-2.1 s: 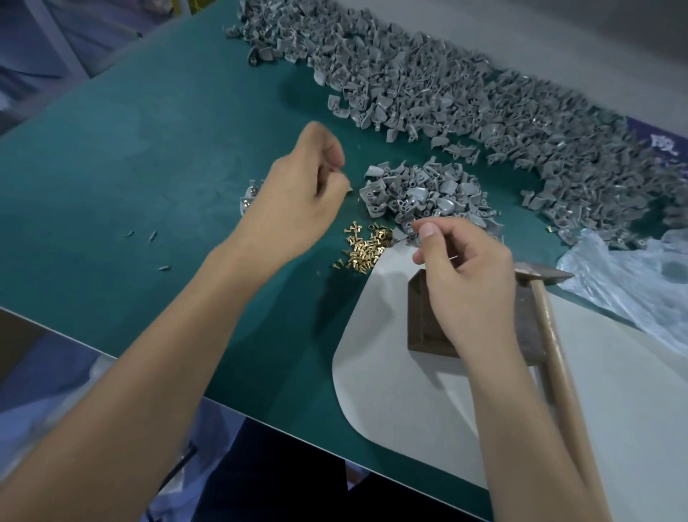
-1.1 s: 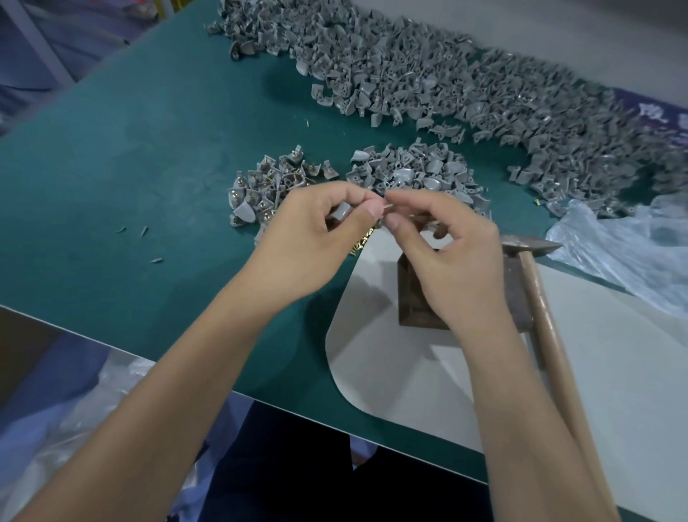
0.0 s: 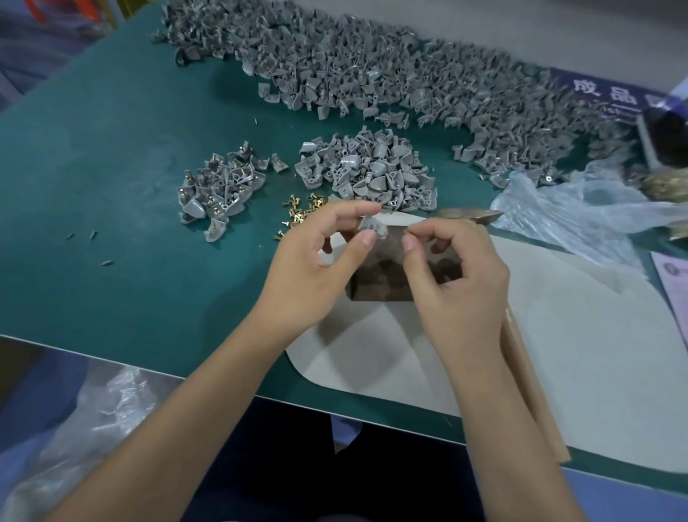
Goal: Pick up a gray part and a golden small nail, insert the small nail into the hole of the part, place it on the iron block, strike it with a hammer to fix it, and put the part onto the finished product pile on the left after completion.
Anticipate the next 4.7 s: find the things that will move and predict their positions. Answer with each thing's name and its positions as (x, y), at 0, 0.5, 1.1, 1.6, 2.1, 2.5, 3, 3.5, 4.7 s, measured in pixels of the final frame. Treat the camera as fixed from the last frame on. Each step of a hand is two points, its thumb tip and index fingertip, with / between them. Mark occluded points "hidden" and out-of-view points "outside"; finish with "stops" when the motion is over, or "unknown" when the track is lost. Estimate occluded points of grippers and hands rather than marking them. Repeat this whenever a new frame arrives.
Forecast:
wooden-handled hammer: (514, 336) (514, 336) (514, 336) (514, 336) (514, 336) (514, 336) (514, 336) (514, 336) (523, 311)
small gray plastic part: (373, 226) (358, 235) (376, 244) (378, 245) (378, 250) (379, 253) (371, 248) (377, 248) (380, 245)
small golden nail: (405, 230) (395, 239) (384, 249) (381, 252) hidden hidden hidden (378, 244) (379, 243)
left hand: (370, 231)/(377, 209) (367, 239)/(366, 222) (368, 243)/(376, 220) (366, 251)/(372, 230) (367, 253)/(373, 236) (367, 250)/(372, 239) (359, 243)/(365, 233) (364, 247)/(369, 243) (364, 245)/(367, 241)
right hand: (413, 237)/(412, 230) (413, 248)/(406, 259) (398, 254)/(393, 250) (396, 256)/(393, 256) (394, 258)/(390, 258) (393, 257)/(389, 260) (385, 250)/(381, 245) (501, 297)/(517, 297) (476, 253)/(459, 212)

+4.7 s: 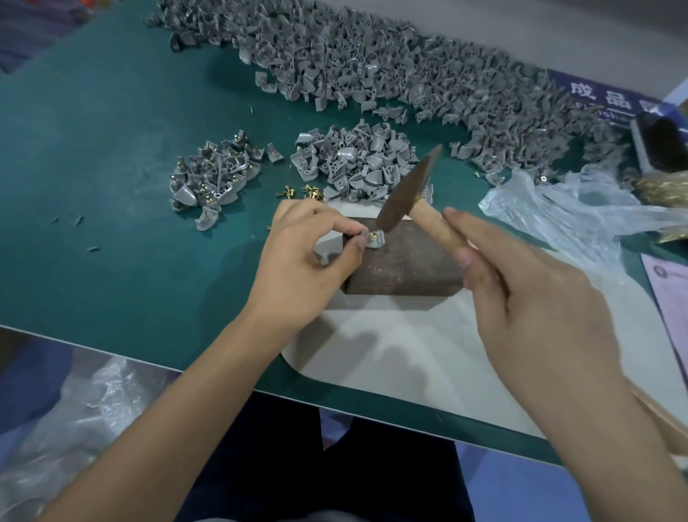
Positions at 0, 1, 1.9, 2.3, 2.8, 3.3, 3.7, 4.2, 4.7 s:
wooden-handled hammer: (516, 307) (505, 305) (474, 311) (483, 311) (497, 313) (544, 323) (532, 330) stops
small gray plastic part: (374, 239) (373, 240) (365, 238) (365, 238) (366, 239) (366, 240) (362, 235) (352, 224) (347, 216)
small golden nail: (374, 236) (373, 237) hidden hidden (382, 238) (382, 238) (374, 233) (365, 227) (356, 222)
left hand: (359, 238)/(361, 234) (358, 237)/(361, 234) (352, 231)/(358, 225) (351, 230)/(358, 224) (352, 228)/(358, 224) (354, 231)/(359, 225) (348, 227)/(353, 222) (338, 216)/(344, 207) (337, 221)/(341, 201)
right hand: (471, 247)/(455, 206) (455, 257)/(438, 215) (453, 279)/(439, 231) (457, 277)/(447, 227) (475, 271)/(471, 224) (518, 293)/(504, 253) (377, 237)/(368, 222) (390, 215)/(385, 204) (368, 227)/(360, 216)

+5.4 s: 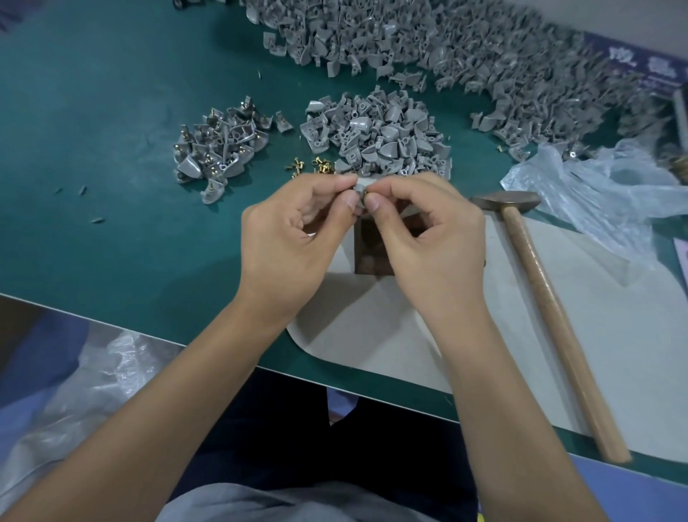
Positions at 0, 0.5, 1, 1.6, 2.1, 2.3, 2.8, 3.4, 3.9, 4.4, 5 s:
wooden-handled hammer: (554, 314) (554, 314) (554, 314) (554, 314) (554, 314) (554, 314) (554, 314) (572, 283) (536, 322) (499, 351) (463, 327)
small gray plastic part: (362, 188) (368, 190) (367, 195) (370, 196) (375, 200) (383, 205) (384, 198) (387, 214) (389, 217) stops
small golden nail: hidden hidden hidden hidden (376, 198) (379, 196) (385, 193) (388, 209) (386, 212) stops
left hand: (348, 197)/(349, 175) (350, 201)/(355, 178) (356, 201)/(359, 180) (359, 200)/(370, 180) (363, 207)/(368, 187) (373, 211)/(382, 186) (362, 196)/(371, 192) (369, 218)/(375, 213) (373, 219)/(377, 219) stops
right hand: (376, 199)/(368, 193) (378, 202)/(370, 197) (381, 203)/(373, 199) (384, 204)/(376, 204) (388, 208)/(382, 199) (399, 214)/(393, 201) (543, 241)/(558, 227) (553, 260)/(548, 268) (512, 261)/(507, 231) (478, 240)/(455, 240) (460, 219)/(409, 239)

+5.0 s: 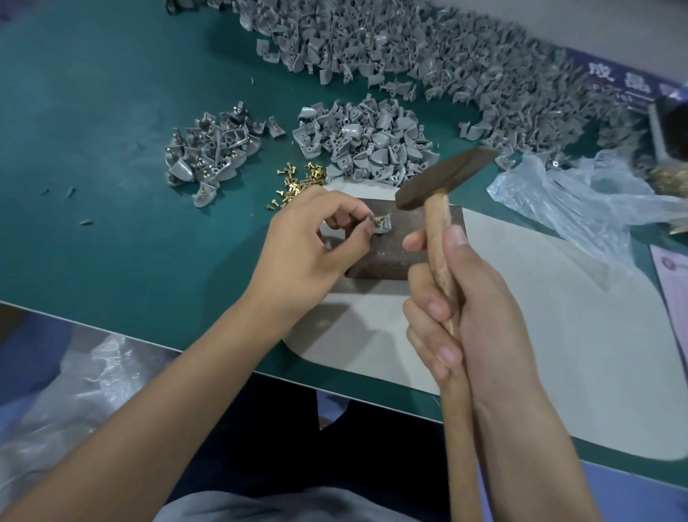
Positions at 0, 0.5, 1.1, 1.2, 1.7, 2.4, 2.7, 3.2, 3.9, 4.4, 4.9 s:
wooden-handled hammer: (450, 328) (446, 331) (448, 333) (450, 336) (452, 331) (449, 327) (447, 327) (436, 325) (450, 324) (445, 325) (439, 320)
right hand: (448, 224)/(399, 244) (435, 229)/(385, 252) (438, 234)/(384, 254) (437, 242)/(402, 262) (441, 248)/(419, 272) (438, 247)/(381, 255) (435, 248)/(374, 259) (426, 249)/(363, 258) (446, 243)/(375, 248) (439, 252)/(370, 261) (437, 251)/(370, 254)

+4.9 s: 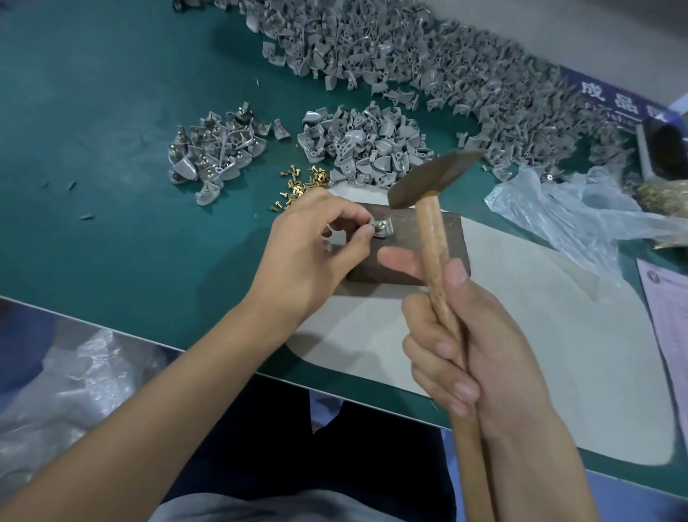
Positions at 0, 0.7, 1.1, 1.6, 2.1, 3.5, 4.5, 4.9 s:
wooden-handled hammer: (450, 325) (452, 329) (437, 330) (427, 330) (422, 328) (429, 331) (455, 326) (438, 329)
right hand: (443, 258)/(376, 259) (441, 248)/(430, 307) (433, 252)/(422, 315) (427, 259)/(414, 319) (416, 255)/(401, 316) (432, 261)/(412, 322) (458, 251)/(437, 319) (440, 253)/(421, 317)

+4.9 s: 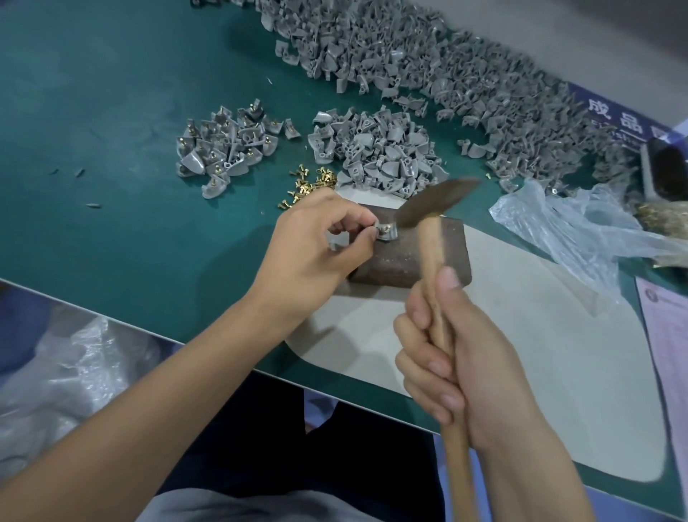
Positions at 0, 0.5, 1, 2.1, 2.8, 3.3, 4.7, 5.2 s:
wooden-handled hammer: (442, 336) (452, 334) (494, 336) (495, 320) stops
small gray plastic part: (386, 231) (385, 231) (386, 231) (259, 171) (240, 180) hidden hidden hidden
left hand: (372, 231)/(375, 229) (371, 231)/(375, 228) (370, 230)/(375, 229) (252, 174)/(249, 175) (238, 185)/(225, 183) (241, 181)/(235, 181) (337, 152)/(326, 93) (339, 151)/(328, 118)
right hand: (447, 260)/(425, 323) (455, 259)/(429, 321) (493, 256)/(464, 296) (344, 211)/(339, 205) (278, 189)/(273, 189) (286, 196)/(280, 193) (382, 168)/(387, 179) (383, 170)/(389, 179)

